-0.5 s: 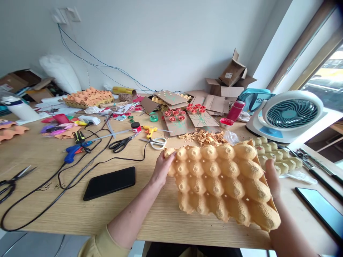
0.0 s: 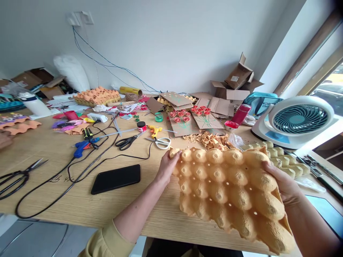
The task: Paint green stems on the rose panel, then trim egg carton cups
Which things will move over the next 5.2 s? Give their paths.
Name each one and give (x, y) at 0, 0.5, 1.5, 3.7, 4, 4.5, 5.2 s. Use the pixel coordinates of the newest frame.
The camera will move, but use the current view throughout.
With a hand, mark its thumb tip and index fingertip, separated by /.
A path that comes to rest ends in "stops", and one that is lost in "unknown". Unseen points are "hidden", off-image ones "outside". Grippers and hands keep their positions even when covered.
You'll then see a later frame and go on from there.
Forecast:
large orange egg carton tray: (230, 191) (228, 194) (231, 196) (243, 180) (239, 176) (239, 163) (237, 156)
left hand: (181, 150)/(180, 150) (183, 152)/(181, 153) (186, 153)/(183, 154) (183, 158)/(179, 158) (179, 159)/(177, 151) (191, 161)/(191, 158) (232, 190)/(225, 185)

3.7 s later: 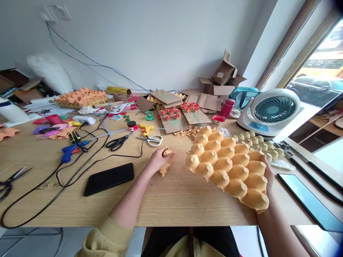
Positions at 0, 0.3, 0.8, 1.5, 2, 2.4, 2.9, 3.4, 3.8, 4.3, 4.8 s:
large orange egg carton tray: (228, 167) (226, 164) (229, 153) (227, 147) (231, 144) (226, 143) (229, 154) (231, 156) (229, 161) stops
left hand: (174, 153)/(171, 153) (171, 154)/(168, 147) (181, 155)/(181, 152) (217, 175)/(211, 173) (209, 164)/(209, 167) (204, 155)/(200, 160) (204, 161)/(197, 158) (199, 161)/(195, 158) (199, 161)/(197, 156) (202, 162)/(200, 157) unknown
right hand: (264, 155)/(245, 150) (261, 155)/(244, 150) (266, 154)/(250, 147) (252, 149)/(239, 142) (249, 152)/(245, 144) (232, 162)/(238, 151) (252, 151)/(240, 146) (249, 154)/(239, 148) (251, 157)/(241, 151) stops

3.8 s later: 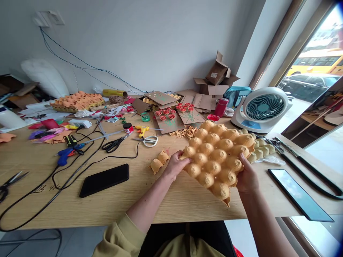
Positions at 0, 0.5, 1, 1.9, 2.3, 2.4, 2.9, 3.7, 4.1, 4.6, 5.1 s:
large orange egg carton tray: (216, 158) (217, 160) (217, 160) (217, 157) (236, 152) (256, 147) (244, 136) (240, 138) stops
single egg carton cup: hidden hidden hidden hidden (179, 157) (177, 155) (174, 151) (181, 151) (191, 163) (188, 163) (189, 169)
right hand: (239, 153)/(231, 148) (240, 154)/(232, 150) (240, 152)/(231, 149) (239, 147)/(229, 144) (265, 149)/(254, 145) (289, 146)/(274, 141) (267, 133)/(256, 132) unknown

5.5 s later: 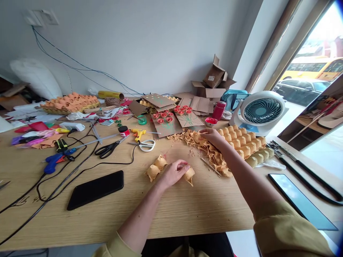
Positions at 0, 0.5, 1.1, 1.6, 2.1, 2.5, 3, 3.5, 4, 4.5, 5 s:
single egg carton cup: (189, 174) (188, 172) (186, 172) (187, 172) (188, 172) (185, 172) (186, 171) (188, 166) (191, 167) (193, 166) (180, 153)
white-handled scissors: (145, 146) (145, 146) (145, 146) (141, 146) (151, 148) (194, 145) (205, 153) (204, 153) (200, 153) (201, 153) (198, 158)
right hand: (201, 135)/(200, 133) (207, 136)/(204, 133) (199, 166)/(198, 172) (145, 150)/(145, 145) (156, 147)/(156, 143) (192, 147)/(196, 148) (200, 155)/(200, 159) (196, 164)/(196, 155) (192, 165)/(197, 160) (192, 164)/(196, 157) (194, 163)/(196, 164)

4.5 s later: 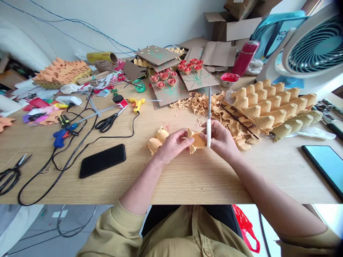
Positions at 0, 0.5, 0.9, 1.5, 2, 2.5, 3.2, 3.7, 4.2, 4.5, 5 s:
single egg carton cup: (197, 140) (180, 124) (174, 120) (175, 122) (183, 127) (184, 129) (182, 129) (184, 130) (183, 131) (185, 126) (180, 124)
white-handled scissors: (209, 124) (205, 130) (199, 139) (202, 137) (201, 145) (202, 146) (201, 144) (201, 143) (200, 145) (201, 142) (201, 141)
left hand: (197, 140)/(197, 139) (181, 127)/(179, 116) (175, 125)/(170, 113) (166, 120)/(170, 121) (177, 124)/(179, 124) (179, 127)/(181, 125) (178, 127)/(178, 124) (180, 128)/(180, 128) (178, 125)/(181, 125) (183, 133)/(184, 122) (182, 131)/(181, 119)
right hand: (196, 137)/(202, 128) (199, 136)/(202, 136) (196, 143)/(199, 143) (199, 143)/(200, 141) (196, 147)/(199, 145) (197, 145)/(203, 145) (197, 146)/(209, 147) (196, 145)/(204, 147) (195, 146)/(206, 149) stops

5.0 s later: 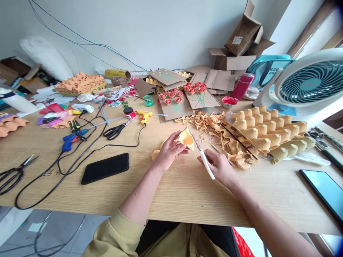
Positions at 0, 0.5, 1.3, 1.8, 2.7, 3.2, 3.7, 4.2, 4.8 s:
left hand: (187, 146)/(186, 134) (181, 142)/(181, 133) (187, 149)/(188, 140) (182, 146)/(184, 140) (180, 143)/(185, 143) (189, 147)/(185, 136) (188, 149)/(187, 139) (186, 149)/(186, 138) (184, 147)/(182, 137)

